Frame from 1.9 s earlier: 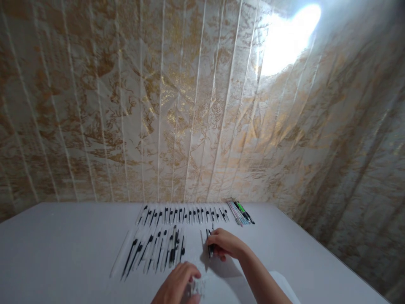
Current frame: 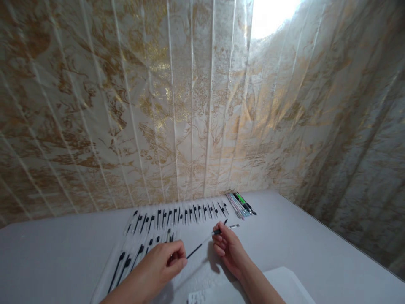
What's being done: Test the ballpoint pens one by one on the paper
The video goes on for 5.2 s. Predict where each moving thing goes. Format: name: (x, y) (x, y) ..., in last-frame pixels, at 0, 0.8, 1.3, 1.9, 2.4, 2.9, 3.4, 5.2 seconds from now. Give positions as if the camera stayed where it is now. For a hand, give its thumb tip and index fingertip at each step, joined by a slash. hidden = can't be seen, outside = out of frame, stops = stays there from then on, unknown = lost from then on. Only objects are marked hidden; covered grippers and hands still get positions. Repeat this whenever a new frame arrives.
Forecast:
clear pen with black grip: (225, 229) (221, 231) (210, 246) (210, 234) (202, 241) (200, 245) (198, 242) (217, 249)
thin black ink refill: (198, 247) (196, 251) (186, 254) hidden hidden hidden hidden hidden
left hand: (185, 262)/(180, 268) (181, 264)/(175, 273) (184, 239)/(186, 243) (174, 241)/(178, 230) (176, 227)/(178, 241) (180, 231)/(179, 242) (177, 232)/(175, 234) (224, 300)/outside
right hand: (220, 222)/(218, 231) (218, 225)/(217, 237) (205, 243)/(200, 246) (208, 233)/(210, 238) (203, 238)/(204, 240) (196, 245)/(198, 244) (201, 234)/(201, 235) (204, 231)/(194, 250)

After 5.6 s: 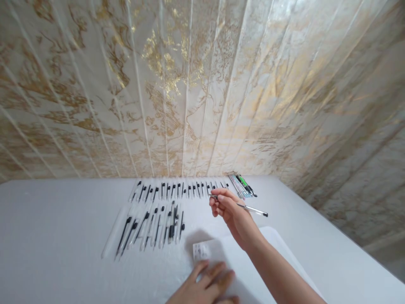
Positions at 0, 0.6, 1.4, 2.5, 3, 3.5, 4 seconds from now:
clear pen with black grip: (239, 205) (237, 230) (235, 231) (235, 230) (236, 229) (245, 226) (230, 236)
left hand: outside/(236, 292) (231, 280)/(234, 275) (231, 285)/(232, 275) (231, 286)/(232, 276) (230, 286)/(232, 275) (211, 239)/(212, 232) (216, 244)/(213, 238)
right hand: (218, 197)/(213, 195) (218, 230)/(219, 233) (217, 232)/(218, 236) (218, 231)/(220, 236) (218, 230)/(221, 236) (225, 220)/(222, 219) (211, 240)/(208, 243)

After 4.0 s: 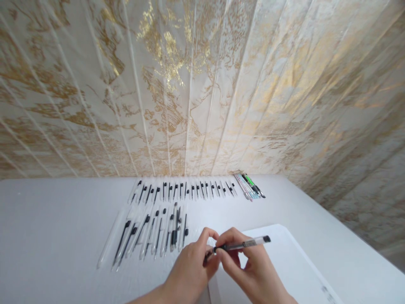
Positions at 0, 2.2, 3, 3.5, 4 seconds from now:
frosted clear pen with black end: (185, 231) (185, 230) (203, 224) (196, 239) (222, 246)
thin black ink refill: hidden hidden (202, 222) (207, 232) (194, 216)
right hand: (219, 251)/(216, 254) (185, 223)/(192, 209) (205, 228)/(205, 219) (208, 230)/(211, 240) (210, 223)/(212, 238)

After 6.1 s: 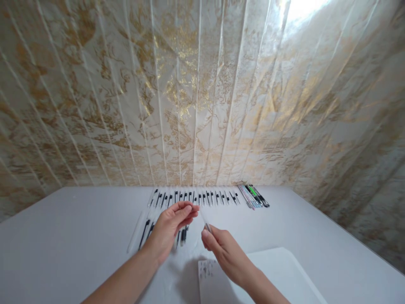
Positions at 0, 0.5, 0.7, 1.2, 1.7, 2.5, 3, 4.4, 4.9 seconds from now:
frosted clear pen with black end: (208, 228) (206, 233) (206, 234) (204, 235) (204, 238) (202, 245) (203, 248) (215, 259) (213, 244)
small black pen end cap: hidden hidden hidden (195, 212) (195, 214) (196, 216) (198, 217) (199, 226) (211, 208)
left hand: (194, 206)/(193, 207) (196, 209)/(196, 212) (197, 209)/(196, 215) (194, 209)/(200, 209) (197, 213)/(190, 223) (198, 214)/(200, 219) (197, 214)/(204, 217) (201, 216)/(202, 223) (206, 227)/(216, 251)
right hand: (203, 230)/(208, 248) (199, 235)/(205, 250) (199, 236)/(204, 252) (200, 233)/(203, 261) (197, 240)/(202, 253) (199, 239)/(188, 274) (197, 239)/(189, 275) (203, 250)/(213, 280) (205, 230)/(194, 259)

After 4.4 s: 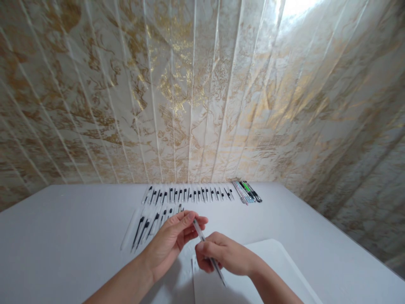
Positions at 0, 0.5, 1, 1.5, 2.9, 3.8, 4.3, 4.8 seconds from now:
frosted clear pen with black end: (209, 252) (207, 238) (239, 203) (240, 232) (229, 231) stops
small black pen end cap: (194, 220) (206, 203) (262, 194) (258, 230) (245, 230) (243, 225) stops
left hand: (195, 211)/(197, 218) (200, 222)/(210, 244) unknown
right hand: (198, 244)/(207, 271) (200, 225)/(188, 253) (226, 198)/(218, 209) (219, 233)/(219, 234) (212, 232)/(214, 237) stops

